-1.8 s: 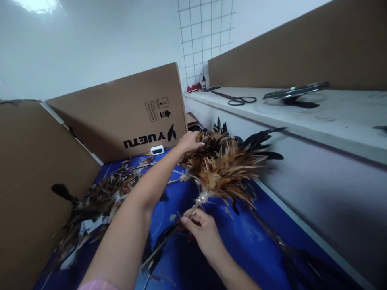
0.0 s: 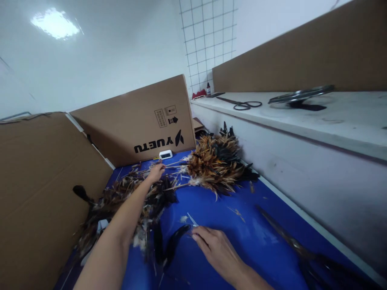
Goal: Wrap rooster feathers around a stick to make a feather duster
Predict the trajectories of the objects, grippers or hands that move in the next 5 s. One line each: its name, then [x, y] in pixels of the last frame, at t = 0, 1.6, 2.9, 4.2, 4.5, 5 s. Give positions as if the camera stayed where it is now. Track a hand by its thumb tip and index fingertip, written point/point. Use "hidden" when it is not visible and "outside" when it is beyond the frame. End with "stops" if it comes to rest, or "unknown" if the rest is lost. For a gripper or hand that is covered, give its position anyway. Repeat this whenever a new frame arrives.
pale tape strip: [192, 219] [192, 219] hidden [206, 221] [220, 224] [220, 224]
left hand: [167, 169]/[167, 167] outside [123, 247]/[124, 234] [145, 236]/[146, 223] [161, 222]/[160, 207] [161, 217]/[160, 203]
right hand: [196, 234]/[192, 240] [207, 267]/[213, 222] unknown

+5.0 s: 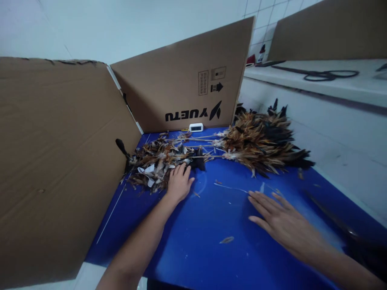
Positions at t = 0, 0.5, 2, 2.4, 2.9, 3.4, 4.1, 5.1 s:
small bunch of brown feathers: hidden hidden hidden [194, 183] [198, 187] [198, 187] [198, 187] [207, 203]
left hand: [193, 178]/[192, 167] [199, 169]/[195, 162] [190, 197]/[191, 182] [193, 199]/[199, 192] [187, 192]/[191, 183] [188, 192]/[192, 184] [183, 186]/[186, 183] [182, 189]/[182, 189]
right hand: [249, 218]/[243, 199] [267, 270]/[255, 243] [207, 168]/[206, 161] [206, 189]/[203, 182] [207, 169]/[209, 163] [203, 164]/[203, 158] [218, 185]/[215, 187] [221, 199]/[222, 205]

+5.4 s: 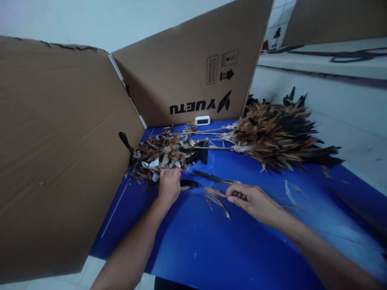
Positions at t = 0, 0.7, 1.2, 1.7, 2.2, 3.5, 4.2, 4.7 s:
long black feather: [209, 177] [209, 177] [211, 179] [214, 177] [219, 172] [226, 178] stops
small bunch of brown feathers: [215, 196] [217, 199] [217, 199] [217, 199] [217, 199] [212, 197] [228, 177] [218, 183]
left hand: [180, 174]/[183, 174] [176, 169]/[177, 160] [174, 169]/[174, 169] [174, 170]/[176, 169] [181, 171]/[178, 169] [180, 173]/[184, 170] [204, 186]/[206, 185] [175, 157]/[175, 148]
right hand: [230, 196]/[229, 200] [221, 189]/[217, 188] [225, 182]/[224, 185] [229, 182]/[226, 186] [235, 182]/[226, 176] [225, 198]/[227, 206] [226, 187]/[229, 190] [226, 190]/[219, 187]

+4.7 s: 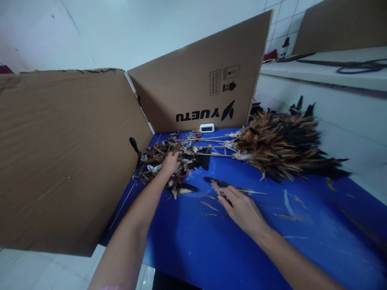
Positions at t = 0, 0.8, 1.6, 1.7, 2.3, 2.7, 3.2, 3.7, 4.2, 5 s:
small bunch of brown feathers: [216, 188] [216, 187] [218, 190] [217, 188] [218, 190] [216, 189] [216, 189] [216, 189] [216, 189] [205, 197]
thin white strip: hidden hidden hidden hidden [224, 190] [252, 174] [260, 185] stops
left hand: [179, 162]/[179, 154] [183, 156]/[185, 152] [200, 171]/[198, 172] [206, 182]/[205, 182] [201, 188]/[201, 187] [190, 182]/[193, 180] [187, 177]/[190, 176] [190, 191]/[195, 185] [183, 181]/[187, 179] [206, 198]/[205, 202]
right hand: [222, 195]/[217, 192] [223, 196]/[217, 195] [223, 192]/[216, 185] [220, 193]/[215, 181] [225, 187]/[221, 188] [255, 178]/[251, 176] [225, 203]/[228, 207] [222, 199]/[226, 204] [220, 196]/[224, 203] [212, 198]/[213, 198]

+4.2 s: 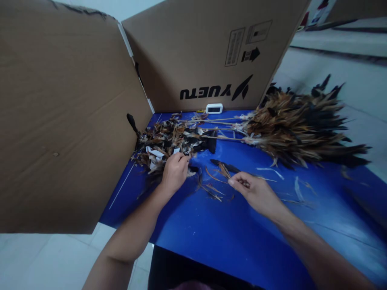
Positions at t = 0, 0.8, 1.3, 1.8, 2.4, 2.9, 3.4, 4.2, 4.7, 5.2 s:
small bunch of brown feathers: [224, 171] [212, 181] [191, 156] [204, 162] [220, 168] [221, 170] [196, 151] [195, 152] [197, 152] [201, 156]
left hand: [188, 163]/[192, 161] [217, 182]/[213, 186] [191, 159]/[190, 165] [205, 170]/[203, 174] [212, 178]/[209, 183] [212, 179]/[209, 184] [196, 162]/[195, 169] [195, 161]/[195, 168] [197, 162]/[196, 170] [201, 166]/[200, 175]
right hand: [229, 180]/[232, 187] [222, 182]/[221, 182] [221, 179]/[220, 182] [216, 171]/[217, 166] [213, 177]/[217, 180] [212, 178]/[215, 181] [221, 190]/[221, 194] [227, 180]/[226, 178] [221, 195]/[221, 201] [219, 183]/[219, 179]

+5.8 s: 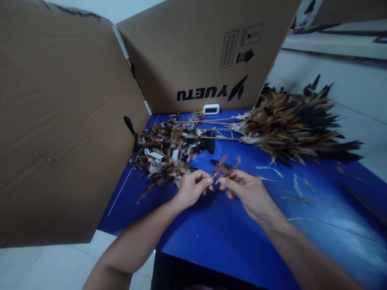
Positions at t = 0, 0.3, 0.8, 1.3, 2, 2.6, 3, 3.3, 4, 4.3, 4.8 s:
small bunch of brown feathers: [220, 168] [222, 169] [222, 170] [217, 167] [224, 167] [205, 152] [188, 147] [187, 146] [215, 164] [218, 165] [207, 154]
left hand: [214, 178]/[211, 184] [213, 180]/[213, 185] [213, 183]/[215, 185] [210, 182]/[212, 183] [215, 180]/[215, 188] [200, 166]/[200, 170] [188, 158]/[189, 161] [187, 157]/[188, 160] [207, 171]/[207, 175] [209, 173]/[209, 176] [201, 167]/[201, 171]
right hand: [220, 177]/[221, 180] [218, 178]/[220, 181] [217, 179]/[221, 183] [215, 179]/[219, 183] [217, 178]/[219, 185] [213, 179]/[208, 176] [201, 179]/[201, 182] [205, 173]/[204, 176] [214, 167]/[218, 167] [213, 169]/[216, 167] [212, 170]/[212, 168]

